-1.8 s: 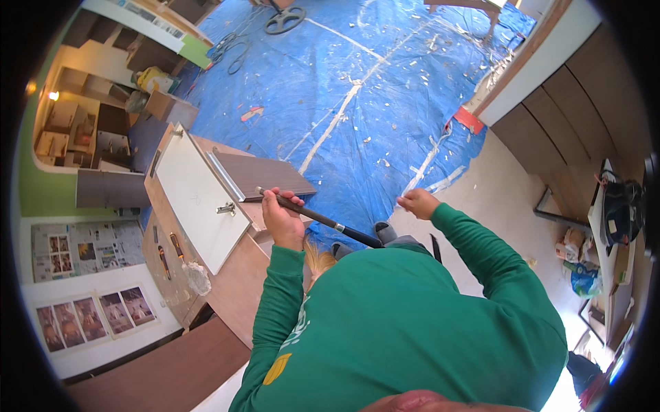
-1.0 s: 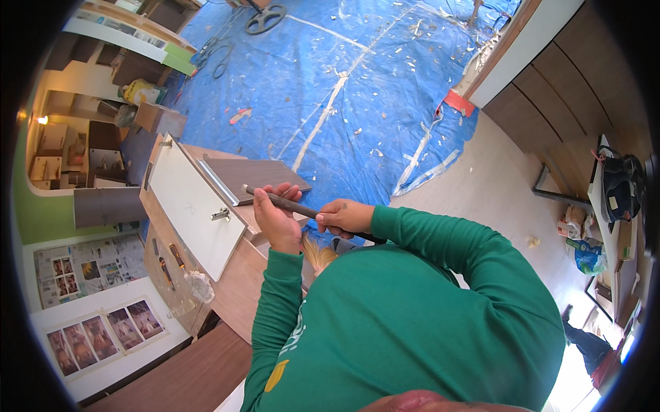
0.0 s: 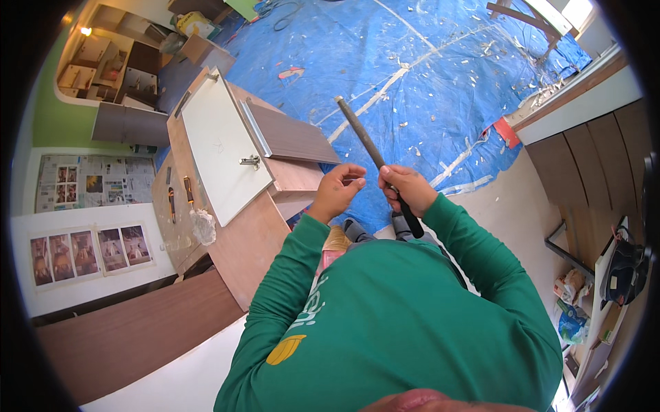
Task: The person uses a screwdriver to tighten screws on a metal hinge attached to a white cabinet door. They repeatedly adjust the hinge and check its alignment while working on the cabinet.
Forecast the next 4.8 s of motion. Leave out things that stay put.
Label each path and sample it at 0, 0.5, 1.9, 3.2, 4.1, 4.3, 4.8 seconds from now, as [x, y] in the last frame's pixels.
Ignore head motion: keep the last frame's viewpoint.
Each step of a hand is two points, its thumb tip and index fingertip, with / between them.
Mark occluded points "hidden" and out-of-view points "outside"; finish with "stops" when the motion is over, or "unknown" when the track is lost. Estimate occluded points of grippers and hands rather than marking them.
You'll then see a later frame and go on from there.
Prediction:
long metal file with black handle: [379, 163] [372, 171] [437, 188] [447, 203] [318, 179] [307, 179] [297, 158]
left hand: [363, 176]/[363, 175] [358, 147]/[353, 139] [352, 229]/[350, 212] [301, 170]/[290, 155] [241, 171]/[226, 170] stops
right hand: [382, 168]/[382, 185] [376, 176]/[379, 195] [432, 199]/[434, 200] [443, 212]/[445, 213] [308, 159]/[308, 179] [295, 161]/[300, 171] [277, 151]/[283, 152]

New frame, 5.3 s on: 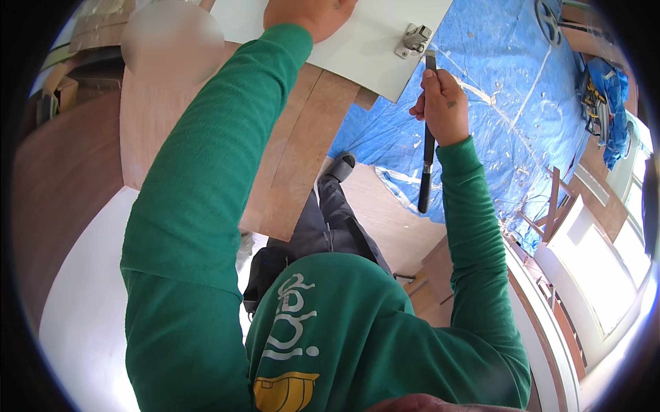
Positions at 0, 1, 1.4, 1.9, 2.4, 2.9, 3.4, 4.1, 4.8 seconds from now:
long metal file with black handle: [429, 134] [406, 143] [400, 143] [399, 146] [405, 142] [398, 152] [405, 137] [445, 157] [421, 194]
right hand: [426, 71]/[421, 87] [419, 71]/[410, 85] [417, 67]/[410, 83] [416, 72]/[408, 91] [417, 70]/[410, 89] [414, 76]/[408, 96] [420, 64]/[411, 80] [468, 91]/[439, 99] [419, 135]/[401, 148]

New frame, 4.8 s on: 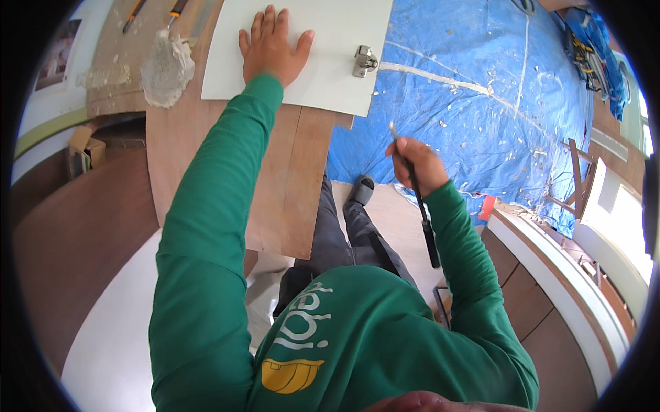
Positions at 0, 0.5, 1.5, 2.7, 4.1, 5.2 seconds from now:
long metal file with black handle: [418, 194] [427, 264] hidden [476, 277] [474, 314] [407, 172]
left hand: [309, 34]/[285, 7] [344, 56]/[358, 35] unknown
right hand: [402, 140]/[391, 156] [419, 248]/[420, 260] [431, 225]/[425, 234] [495, 274]/[476, 278] [501, 284]/[487, 283] [405, 121]/[402, 137]

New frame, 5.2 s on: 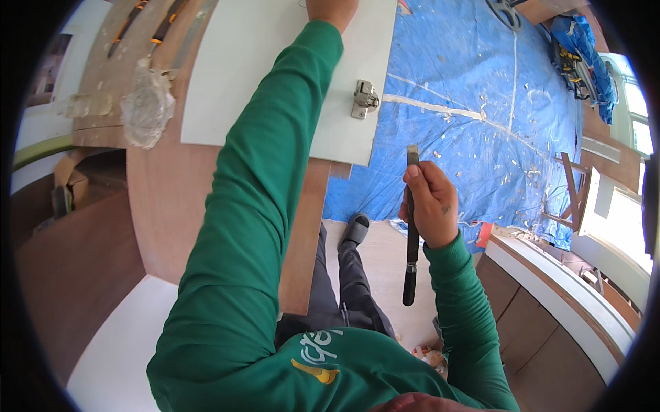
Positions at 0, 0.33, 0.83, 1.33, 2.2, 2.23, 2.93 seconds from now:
long metal file with black handle: [414, 227] [400, 192] [395, 189] [396, 193] [401, 191] stops
right hand: [411, 168]/[408, 186] [394, 132]/[397, 154] [393, 128]/[401, 149] [394, 135]/[402, 156] stops

